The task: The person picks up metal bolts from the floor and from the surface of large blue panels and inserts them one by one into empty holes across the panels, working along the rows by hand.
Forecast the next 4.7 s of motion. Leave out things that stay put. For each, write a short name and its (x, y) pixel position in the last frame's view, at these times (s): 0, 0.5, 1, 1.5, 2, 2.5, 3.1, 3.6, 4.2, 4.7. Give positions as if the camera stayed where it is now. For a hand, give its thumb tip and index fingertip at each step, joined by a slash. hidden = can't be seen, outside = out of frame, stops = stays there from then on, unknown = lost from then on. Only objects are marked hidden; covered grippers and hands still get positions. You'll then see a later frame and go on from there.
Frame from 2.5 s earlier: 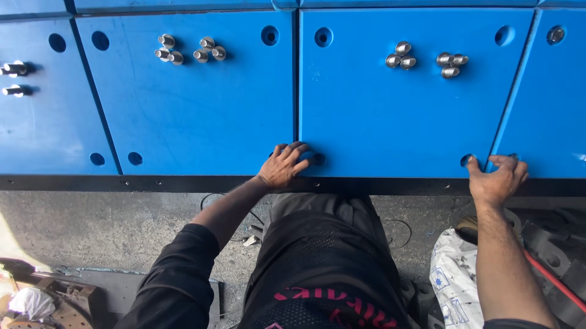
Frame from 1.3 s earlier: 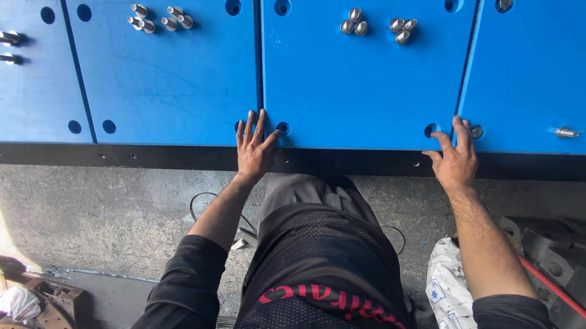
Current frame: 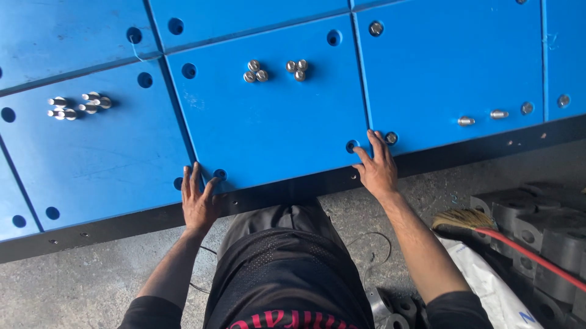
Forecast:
steel hex bolt: (249, 77) (249, 77) (242, 86) (206, 100) (200, 101) (194, 102) (182, 83) (187, 81) stops
steel hex bolt: (300, 76) (300, 76) (290, 82) (317, 74) (325, 49) (333, 52) (338, 56) (337, 54) (334, 52) (338, 55)
left hand: (220, 197)/(219, 178) (230, 184)/(215, 171) (251, 100)/(241, 90) (217, 108)/(212, 110) (212, 111)/(208, 109) (210, 112)/(206, 109) (196, 91)/(191, 83) (199, 89)/(200, 88) (201, 86)/(200, 86) (201, 87)/(197, 81)
right hand: (351, 167)/(355, 151) (301, 110)/(312, 101) (295, 97)/(304, 91) (318, 83)/(327, 80) (332, 67)/(332, 50) (336, 63)/(352, 51) (345, 58)/(365, 62) (344, 64)/(357, 50) (341, 60)/(354, 51) (345, 57)/(359, 52)

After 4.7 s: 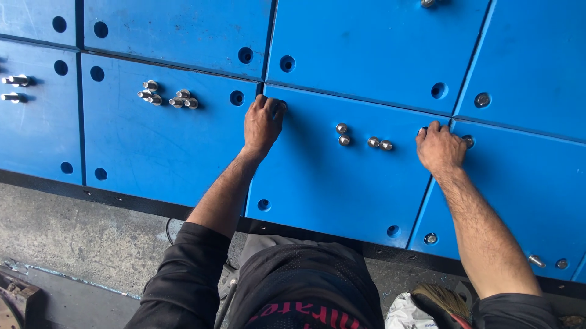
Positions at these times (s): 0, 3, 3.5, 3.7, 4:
right hand: (423, 132)/(437, 131) (368, 145)/(379, 133) (371, 168)/(381, 154) (374, 174)/(385, 157) (389, 197)/(397, 180)

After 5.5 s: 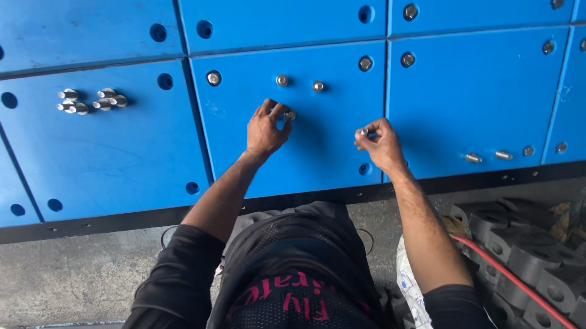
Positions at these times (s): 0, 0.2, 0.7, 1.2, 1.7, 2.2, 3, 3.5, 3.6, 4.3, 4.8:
steel hex bolt: (289, 115) (277, 142) (267, 187) (255, 191) (240, 191) (251, 186) (254, 184) (258, 184) (257, 187) (265, 187) (258, 184)
steel hex bolt: (365, 133) (371, 168) (371, 170) (383, 166) (390, 167) (382, 168) (382, 166) (387, 167) (387, 166) (387, 167) (387, 158)
left hand: (290, 122)/(290, 114) (279, 141)/(274, 130) (266, 177)/(258, 175) (260, 181)/(251, 176) (253, 182)/(253, 171) (255, 176)/(260, 171) (254, 179)/(264, 172) (256, 184)/(263, 173) (255, 183)/(263, 172) (255, 188)/(266, 178) (263, 189)/(264, 180)
right hand: (358, 135)/(366, 132) (365, 168)/(367, 158) (363, 167)/(366, 156) (378, 154)/(393, 153) (397, 155)/(412, 152) (390, 158)/(408, 148) (388, 157)/(405, 150) (387, 165)/(400, 152) (385, 162)/(400, 151) (383, 164)/(396, 156) (388, 150)/(401, 155)

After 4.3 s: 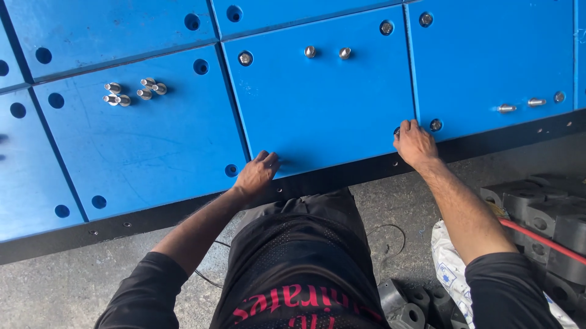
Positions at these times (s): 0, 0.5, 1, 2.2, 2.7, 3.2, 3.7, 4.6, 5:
steel hex bolt: (277, 164) (270, 161) (278, 158) (287, 161) (281, 158) (276, 163) (248, 142) stops
steel hex bolt: (398, 133) (398, 125) (407, 125) (408, 132) (397, 134) (394, 134) (368, 78) stops
left hand: (268, 171)/(277, 160) (275, 170)/(275, 161) (274, 168)/(277, 156) (277, 179)/(283, 158) (259, 173)/(272, 170) (270, 177)/(277, 165) (253, 123)/(254, 118) outside outside
right hand: (395, 136)/(408, 128) (398, 122)/(413, 126) (406, 124)/(412, 141) (409, 131)/(425, 130) (397, 134)/(410, 139) (396, 125)/(402, 136) (345, 23)/(351, 27) outside outside

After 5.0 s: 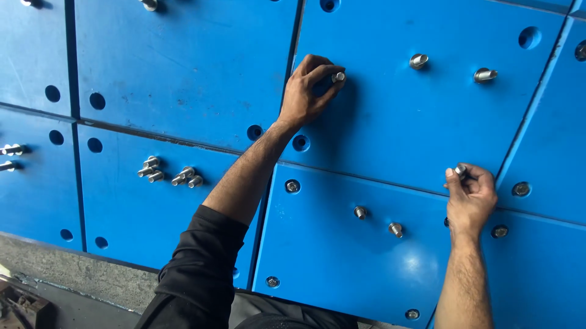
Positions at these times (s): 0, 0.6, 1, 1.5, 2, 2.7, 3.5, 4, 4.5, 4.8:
steel hex bolt: (338, 78) (310, 132) (301, 139) (292, 145) (295, 146) (297, 150) (302, 149) (315, 149) (308, 146) (309, 147)
steel hex bolt: (461, 171) (465, 170) (482, 190) (466, 176) (455, 176) (453, 175) (457, 178) (474, 180) (465, 178) (468, 180)
left hand: (343, 82)/(341, 72) (304, 138)/(306, 126) (292, 143)/(297, 137) (292, 149)/(292, 144) (297, 151)/(294, 143) (298, 155)/(302, 147) (298, 145)/(302, 146) (309, 147)/(312, 146) (306, 151)/(308, 143) (304, 151)/(308, 142)
right hand: (449, 170)/(462, 168) (457, 175)/(464, 172) (478, 193)/(485, 187) (464, 181)/(475, 173) (457, 181)/(463, 175) (455, 183)/(458, 174) (453, 180)/(474, 178) (469, 181)/(485, 182) (460, 177)/(475, 179) (462, 180)/(481, 178)

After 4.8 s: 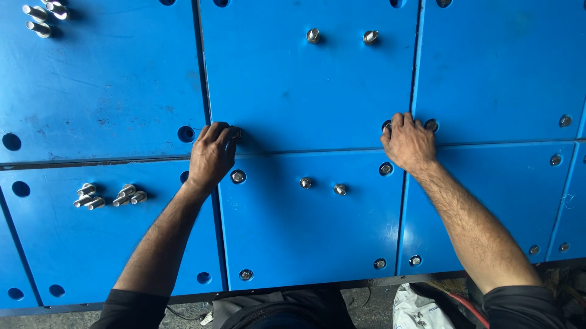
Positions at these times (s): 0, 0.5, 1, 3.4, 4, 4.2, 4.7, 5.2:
steel hex bolt: (234, 134) (236, 145) (235, 141) hidden (199, 118) stops
steel hex bolt: (387, 127) (389, 136) (388, 137) hidden (375, 118) stops
steel hex bolt: (313, 36) (313, 36) (313, 36) (313, 36) (313, 36) (313, 36) (259, 35) (257, 35)
steel hex bolt: (371, 37) (371, 37) (371, 37) (371, 37) (371, 37) (363, 21) outside outside
left hand: (234, 141)/(235, 131) (238, 147)/(235, 142) (238, 145)/(242, 135) (255, 100)/(269, 97) (249, 68)/(245, 53) (293, 39)/(281, 7) (274, 48)/(269, 36) (272, 46)/(265, 34)
right hand: (384, 130)/(400, 124) (385, 140)/(399, 135) (386, 135)/(404, 132) (312, 77)/(318, 64) (367, 52)/(383, 41) (354, 32)/(370, 18) outside outside

